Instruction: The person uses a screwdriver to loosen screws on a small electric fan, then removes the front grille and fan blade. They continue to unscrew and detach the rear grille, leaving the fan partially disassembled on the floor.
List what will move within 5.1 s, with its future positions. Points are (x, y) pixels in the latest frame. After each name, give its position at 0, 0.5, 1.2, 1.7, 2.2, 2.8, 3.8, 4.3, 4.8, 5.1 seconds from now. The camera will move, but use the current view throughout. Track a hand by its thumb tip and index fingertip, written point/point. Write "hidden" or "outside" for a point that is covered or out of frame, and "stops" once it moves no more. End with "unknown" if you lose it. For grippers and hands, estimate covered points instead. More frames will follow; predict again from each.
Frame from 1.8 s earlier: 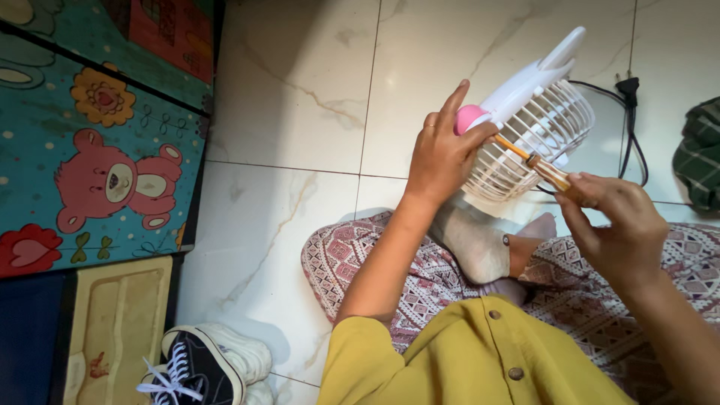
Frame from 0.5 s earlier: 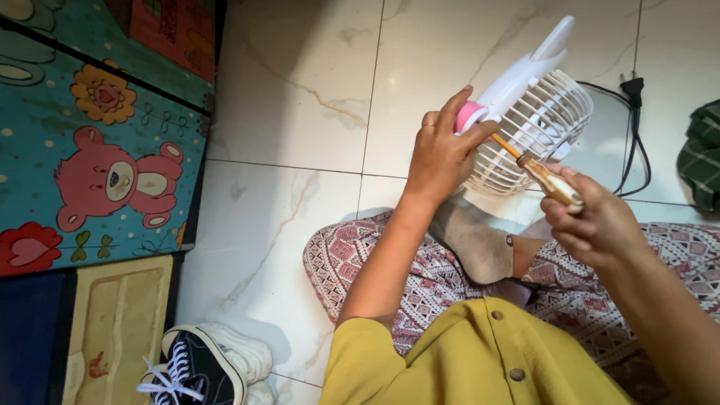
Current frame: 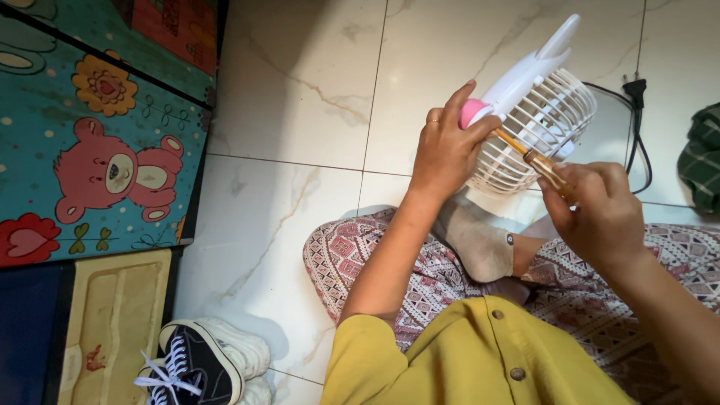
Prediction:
white and pink electric fan: (529, 116) (527, 114) (525, 110) (520, 110) (521, 109) (508, 111) stops
amber-handled screwdriver: (536, 161) (531, 160) (527, 155) (521, 149) (521, 148) (517, 145) (511, 136) (492, 177) (480, 175) (479, 174)
left hand: (490, 135)/(500, 121) (484, 134)/(497, 120) (479, 132)/(499, 114) (481, 125)/(493, 97) (476, 124)/(447, 71) (447, 159)/(426, 120) (442, 152)/(427, 120) (439, 143)/(422, 111) stops
right hand: (545, 181)/(565, 174) (540, 172)/(541, 174) (548, 159)/(539, 170) (527, 170)/(543, 160) (542, 153)/(527, 157) (538, 149)/(521, 149) (518, 144)/(524, 134) (494, 191)/(508, 174) (482, 190)/(490, 176) (482, 189)/(488, 173)

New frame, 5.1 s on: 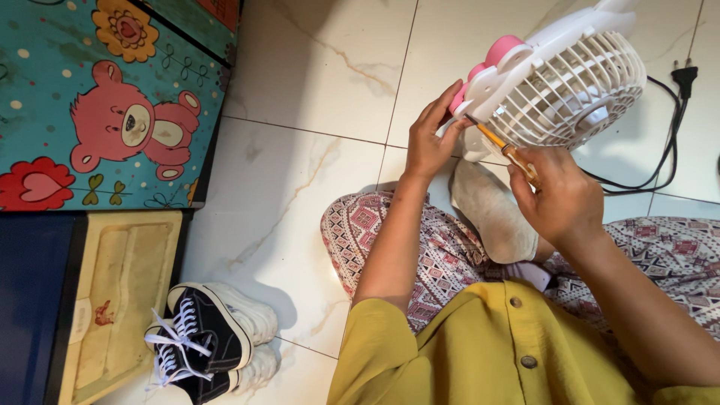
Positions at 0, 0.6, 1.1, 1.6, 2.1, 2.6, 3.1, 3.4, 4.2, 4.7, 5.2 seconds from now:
white and pink electric fan: (552, 84) (553, 84) (556, 86) (560, 89) (557, 93) (559, 92) (563, 96) (564, 108) (565, 101) (570, 105) (567, 107)
amber-handled screwdriver: (511, 153) (512, 154) (506, 164) (510, 168) (509, 171) (507, 170) (512, 169) (514, 176) (535, 174) (519, 190) (522, 189)
left hand: (468, 121)/(458, 82) (468, 120)/(460, 82) (468, 124)/(462, 82) (486, 138)/(464, 92) (483, 138)/(464, 93) (476, 126)/(469, 92) (474, 131)/(468, 98) (479, 138)/(474, 104) (474, 137)/(476, 117) (475, 138)/(483, 119) (487, 162)/(472, 125)
right hand: (512, 169)/(522, 153) (514, 170)/(522, 153) (521, 165)/(506, 170) (525, 169)/(515, 171) (511, 195)/(529, 181) (523, 181)/(524, 176) (532, 179)/(530, 174) (530, 187)/(528, 182) (551, 178)/(553, 173) (529, 202)/(534, 193) (529, 203)/(537, 196)

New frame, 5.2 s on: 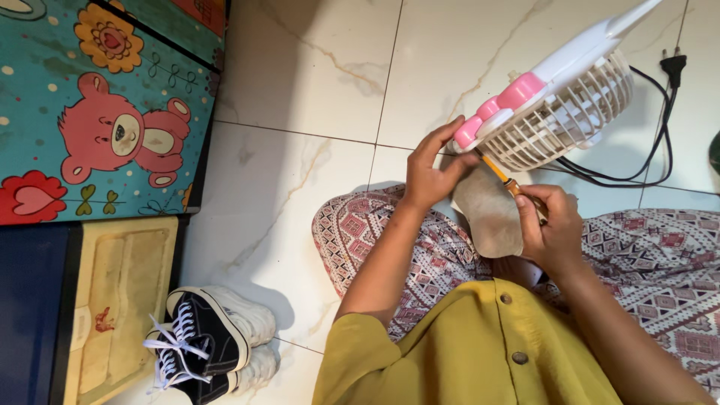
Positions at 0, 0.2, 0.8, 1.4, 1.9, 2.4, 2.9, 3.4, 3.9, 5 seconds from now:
white and pink electric fan: (554, 101) (553, 102) (555, 102) (555, 100) (556, 101) (551, 102) (554, 106) (544, 126) (544, 120) (572, 82)
amber-handled screwdriver: (512, 186) (511, 187) (518, 182) (507, 197) (550, 173) (512, 187) (605, 159) (577, 61) (568, 58) (525, 174)
left hand: (475, 159)/(459, 123) (469, 152)/(459, 122) (475, 151)/(458, 122) (466, 137)/(471, 115) (460, 132)/(467, 114) (456, 134)/(455, 114) (482, 146)/(448, 119) (468, 149)/(474, 120) (473, 146)/(477, 126) (469, 135)/(465, 102)
right hand: (519, 200)/(527, 192) (518, 199)/(525, 194) (520, 195)/(529, 180) (524, 204)/(504, 211) (548, 194)/(563, 175) (514, 203)/(528, 190) (584, 135)/(603, 147) (545, 75)/(563, 83) (549, 67)/(565, 76) (526, 190)/(537, 174)

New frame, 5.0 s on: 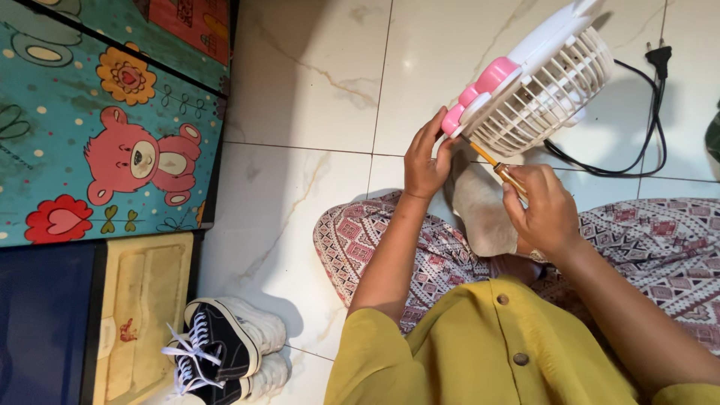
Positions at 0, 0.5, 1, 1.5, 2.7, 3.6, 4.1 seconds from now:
amber-handled screwdriver: (502, 171) (500, 168) (489, 172) (489, 170) (488, 164) stops
right hand: (505, 186)/(512, 170) (505, 184)/(511, 171) (497, 185)/(498, 176) (492, 184)/(492, 184) (487, 177)/(498, 169) (500, 168)/(481, 174) (490, 171)/(491, 161)

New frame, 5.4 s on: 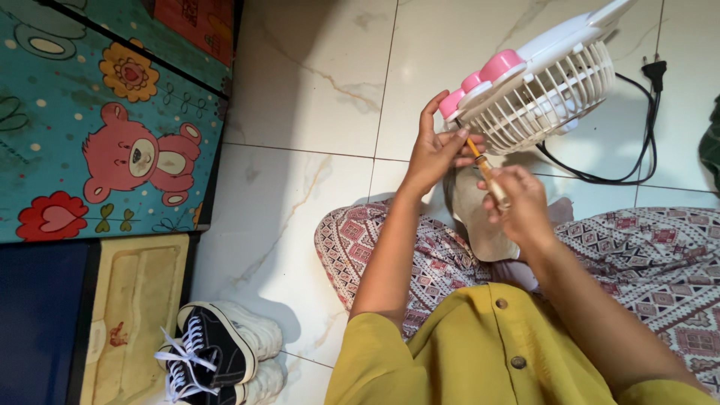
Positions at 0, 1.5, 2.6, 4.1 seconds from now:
amber-handled screwdriver: (485, 166) (485, 167) (490, 162) (618, 146)
left hand: (465, 131)/(444, 96) (470, 131)/(442, 92) (474, 130)/(440, 89) (440, 94)/(438, 64)
right hand: (496, 171)/(495, 167) (487, 192)/(518, 161) (491, 185)/(524, 164) (568, 190)/(596, 167)

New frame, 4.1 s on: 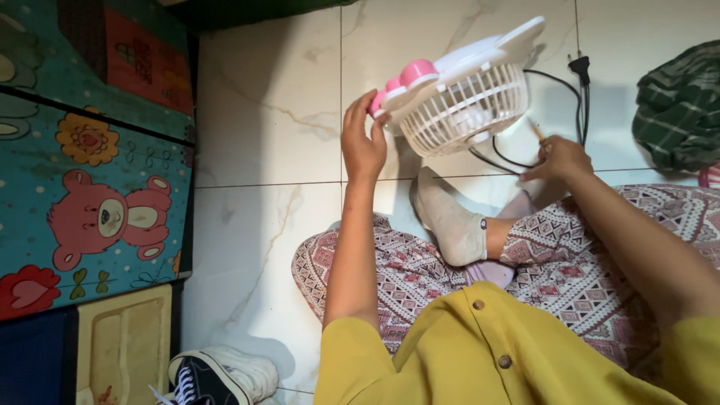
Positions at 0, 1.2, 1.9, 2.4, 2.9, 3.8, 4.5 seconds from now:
white and pink electric fan: (461, 97) (449, 92) (463, 89) (420, 92) (444, 95) (463, 98) (444, 92)
amber-handled screwdriver: (541, 138) hidden hidden (581, 112) (613, 145) stops
round pink fan grille: (711, 177) (711, 177) (711, 177) (711, 177) outside (714, 89) (496, 133)
left hand: (381, 116)/(372, 90) (400, 103)/(378, 98) (438, 61)/(411, 39) (418, 142)/(363, 129) (421, 139)/(386, 122) (430, 157)/(397, 138) (463, 176)/(462, 161)
right hand: (524, 182)/(545, 157) (496, 101)/(527, 106) (440, 165)/(453, 173) (574, 134)/(592, 129) outside outside (476, 183)/(544, 94)

